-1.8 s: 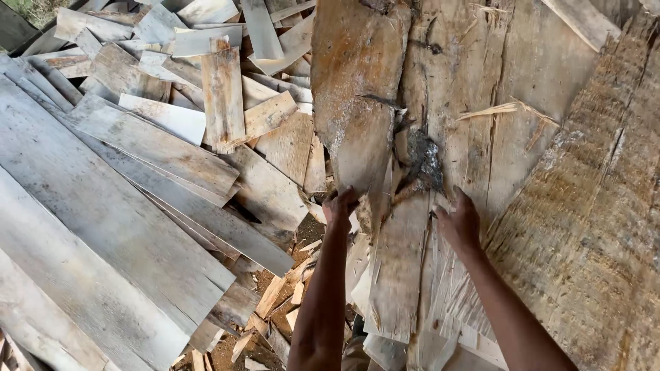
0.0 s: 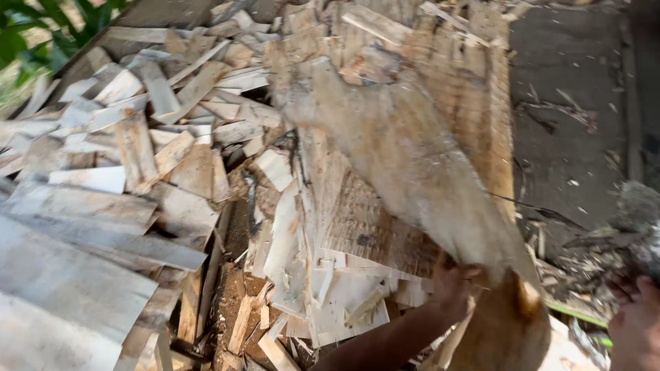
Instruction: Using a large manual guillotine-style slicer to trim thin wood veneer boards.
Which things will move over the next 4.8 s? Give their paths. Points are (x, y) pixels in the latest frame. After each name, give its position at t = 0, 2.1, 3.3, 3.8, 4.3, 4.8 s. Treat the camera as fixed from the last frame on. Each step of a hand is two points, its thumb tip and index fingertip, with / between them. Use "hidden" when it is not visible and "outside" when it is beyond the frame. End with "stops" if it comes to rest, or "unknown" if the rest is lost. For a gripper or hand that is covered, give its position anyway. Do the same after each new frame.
irregular notched veneer sheet: (412, 165) (480, 247) (533, 187) (527, 197) (520, 196) (536, 202)
left hand: (452, 253)/(469, 248) (518, 343)/(499, 323) (532, 276)/(518, 267) (530, 288)/(517, 279) (525, 282)/(512, 272) (532, 269)/(525, 270)

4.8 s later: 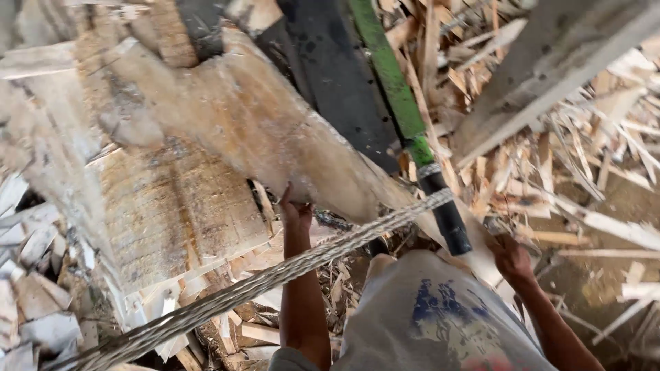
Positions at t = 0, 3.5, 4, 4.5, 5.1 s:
irregular notched veneer sheet: (258, 129) (263, 149) (267, 143) (309, 150) (309, 101)
green slicer blade lever with black handle: (392, 82) (392, 82) (392, 82) (392, 82) (395, 53)
left hand: (290, 184)/(295, 183) (310, 214)/(302, 205) (314, 200)/(309, 194) (346, 221)/(342, 215) (337, 165)/(332, 163)

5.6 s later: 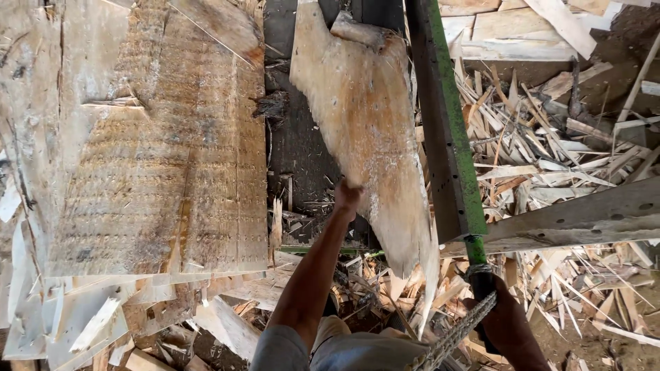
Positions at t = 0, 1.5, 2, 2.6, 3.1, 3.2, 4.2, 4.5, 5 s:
irregular notched veneer sheet: (366, 118) (368, 107) (342, 120) (290, 193) (273, 197) (272, 184) (202, 201) (255, 153) (289, 167)
green slicer blade lever with black handle: (456, 139) (431, 135) (438, 145) (448, 146) (456, 149) (457, 149) stops
small squarish veneer scrap: (359, 31) (359, 31) (359, 31) hidden hidden hidden hidden hidden (397, 120)
left hand: (362, 186)/(360, 178) (364, 170)/(359, 167) (329, 193)/(324, 184) (243, 293)/(245, 275) (196, 300)/(196, 273) (193, 291)/(189, 263) (145, 311)/(121, 273) (179, 307)/(169, 287) (271, 223)/(278, 224)
right hand: (466, 298)/(477, 280) (434, 289)/(443, 278) (447, 299)/(458, 283) (458, 303)/(466, 287) (472, 303)/(477, 281) (470, 310)/(472, 285) (497, 292)/(480, 285) (495, 291)/(479, 282) (467, 303)/(480, 292)

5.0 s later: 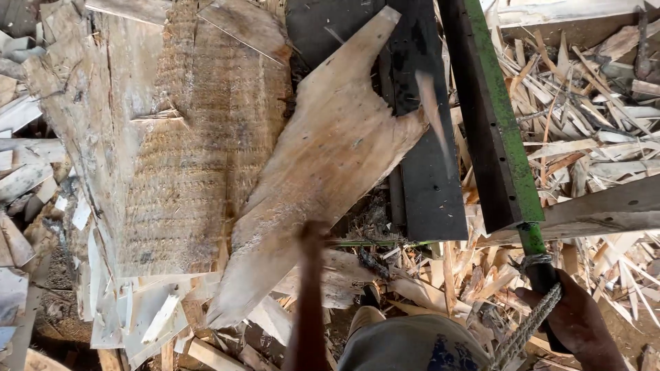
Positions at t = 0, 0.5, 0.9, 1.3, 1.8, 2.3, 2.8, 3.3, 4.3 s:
irregular notched veneer sheet: (325, 165) (318, 171) (334, 190) (339, 198) (340, 189) (342, 190) (386, 220) (360, 238) (348, 185)
small squarish veneer scrap: (431, 108) (407, 157) (407, 157) (429, 219) (472, 253) (558, 275) (468, 290) stops
left hand: (312, 220)/(318, 220) (329, 218)/(335, 214) (320, 255)/(325, 249) (318, 266)/(323, 258) (315, 252)/(318, 252) (301, 253)/(302, 246) (326, 280)/(328, 275) (366, 300)/(367, 287) (295, 230)/(286, 223)
right hand: (520, 292)/(534, 281) (528, 297)/(565, 270) (473, 319)/(523, 311) (410, 260)/(434, 229) (490, 275)/(498, 260) (536, 289)/(536, 275) (537, 288)/(525, 276) (539, 279)/(518, 279) (511, 297)/(520, 273)

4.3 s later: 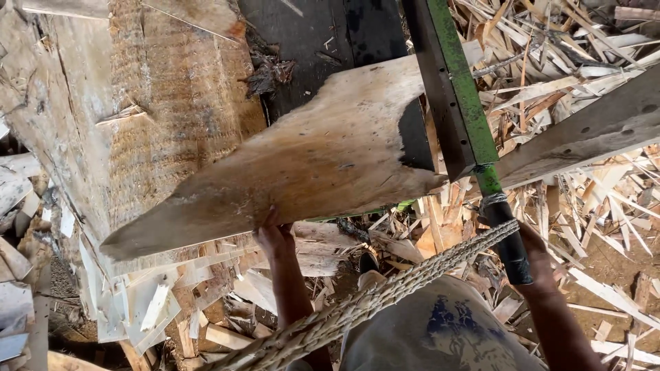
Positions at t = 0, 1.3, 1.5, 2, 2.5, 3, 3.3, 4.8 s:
irregular notched veneer sheet: (320, 155) (328, 9) (366, 28) (366, 61) (365, 63) (352, 60) (356, 48) (358, 51)
green slicer blade lever with black handle: (457, 82) (461, 60) (461, 60) (461, 60) (461, 60) (456, 62) (455, 62) (449, 78)
left hand: (272, 206)/(264, 201) (287, 194)/(274, 168) (322, 193)/(295, 175) (332, 196)/(298, 184) (326, 204)/(310, 196) (317, 207)/(305, 183) (320, 184)/(306, 160) (315, 189)/(303, 175)
right hand: (488, 240)/(496, 216) (393, 108)/(394, 110) (388, 144)/(419, 120) (429, 221)/(424, 209) (480, 221)/(471, 211) (509, 229)/(501, 203) (498, 235)/(506, 203) (487, 236)/(489, 226)

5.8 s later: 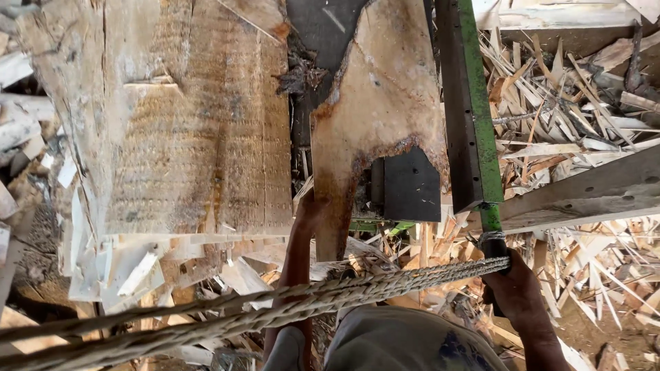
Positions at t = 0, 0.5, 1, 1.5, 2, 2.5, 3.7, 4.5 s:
irregular notched veneer sheet: (387, 88) (391, 101) (393, 104) (392, 99) (389, 100) (390, 106) (394, 115) (399, 135)
left hand: (329, 198)/(325, 185) (327, 232)/(329, 219) (321, 230)/(332, 220) (318, 225)/(330, 217) (324, 234)/(323, 217) (322, 236)/(312, 214) (341, 241)/(332, 216) (372, 240)/(362, 218)

